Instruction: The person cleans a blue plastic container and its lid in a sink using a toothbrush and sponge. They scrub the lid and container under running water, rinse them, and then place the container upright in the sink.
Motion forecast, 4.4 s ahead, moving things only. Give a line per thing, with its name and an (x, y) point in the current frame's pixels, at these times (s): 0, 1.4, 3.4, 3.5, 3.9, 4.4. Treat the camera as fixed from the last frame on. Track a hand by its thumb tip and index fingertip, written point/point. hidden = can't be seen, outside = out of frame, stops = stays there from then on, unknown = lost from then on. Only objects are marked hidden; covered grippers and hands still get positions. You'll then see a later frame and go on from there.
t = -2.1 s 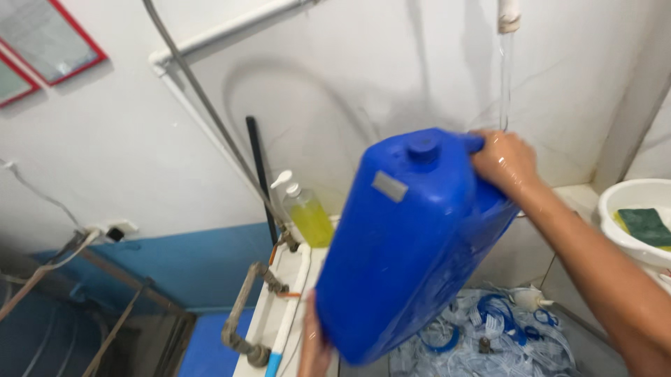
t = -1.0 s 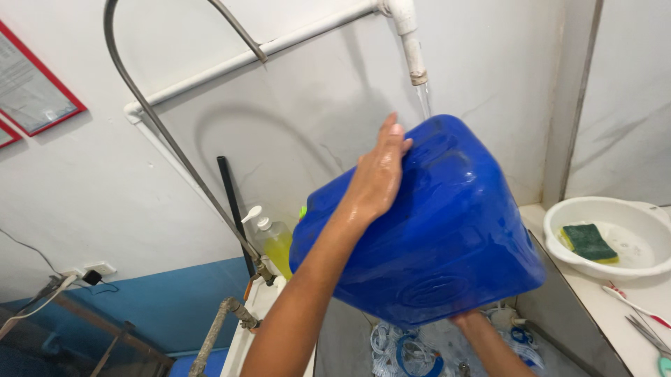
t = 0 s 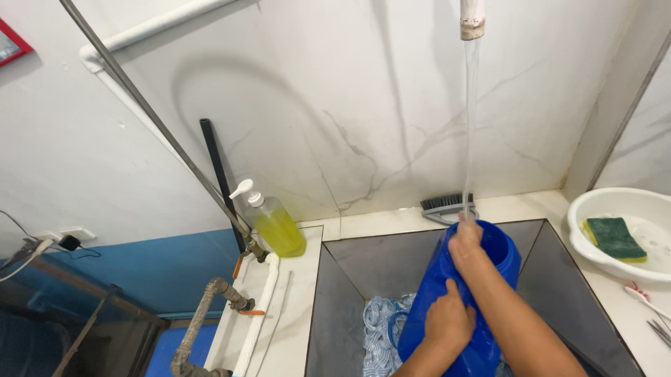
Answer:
blue plastic water container: (461, 298) (450, 305) (332, 324) (323, 319) (306, 333) (299, 333)
red and white toothbrush: (648, 303) (648, 303) (648, 303) (607, 297) (468, 298) (437, 285)
left hand: (467, 307)/(447, 285) (429, 289)/(418, 284) (227, 328)/(224, 317) (225, 333)/(222, 323) (219, 341)/(216, 332) (217, 353)/(211, 344)

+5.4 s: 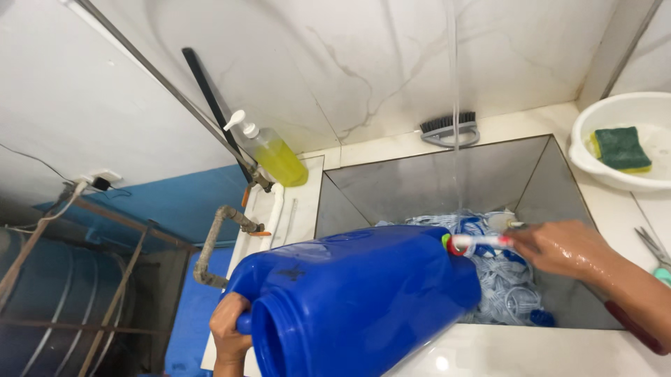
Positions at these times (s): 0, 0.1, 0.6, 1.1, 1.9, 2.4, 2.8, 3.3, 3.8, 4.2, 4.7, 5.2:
blue plastic water container: (351, 302) (350, 306) (350, 309) (357, 311) (346, 314) (349, 314) (356, 308) (347, 300) (350, 299) (359, 294) (353, 259) (437, 243)
red and white toothbrush: (493, 241) (490, 242) (481, 241) (487, 224) (458, 239) (489, 234) (496, 255) (489, 250) (500, 254) (514, 246) (618, 214) outside
left hand: (264, 312)/(249, 311) (268, 316)/(256, 320) (272, 333)/(263, 339) (266, 353)/(267, 325) (279, 361)/(272, 337) (271, 369)/(266, 348) (259, 369)/(260, 347) (253, 356)/(250, 340) (252, 333)/(251, 323) (261, 314)/(252, 295) (265, 276)/(260, 266) (402, 231)/(388, 222)
right hand: (514, 250)/(506, 239) (510, 251)/(503, 239) (502, 248)/(494, 229) (505, 219)/(490, 213) (470, 231)/(483, 219) (494, 234)/(498, 233) (504, 254)/(504, 254) (505, 260)/(505, 264) (502, 259)/(497, 267) (523, 251)/(526, 244) (651, 236)/(644, 230) (470, 148)/(462, 149)

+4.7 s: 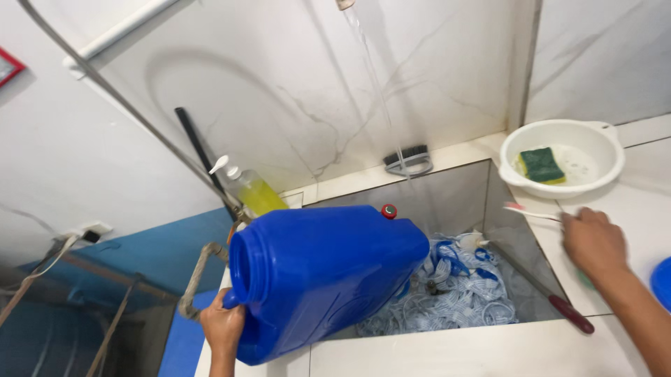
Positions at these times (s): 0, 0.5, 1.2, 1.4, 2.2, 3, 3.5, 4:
blue plastic water container: (325, 275) (400, 255) (387, 227) (363, 219) (377, 219) (438, 206) (443, 197) (374, 176)
red and white toothbrush: (543, 215) (604, 227) stops
left hand: (244, 297)/(239, 288) (369, 248)/(356, 242) (358, 220)/(355, 219) (266, 251)/(270, 249) (224, 259)/(226, 257) (223, 260)/(214, 257) (234, 267)/(225, 261) (259, 227)/(273, 208)
right hand: (565, 229)/(562, 225) (418, 170)/(413, 172) (375, 214)/(380, 184) (350, 186)/(362, 160) (396, 235)/(399, 232) (419, 234)/(421, 230) (418, 232)/(419, 229) (376, 235)/(380, 229)

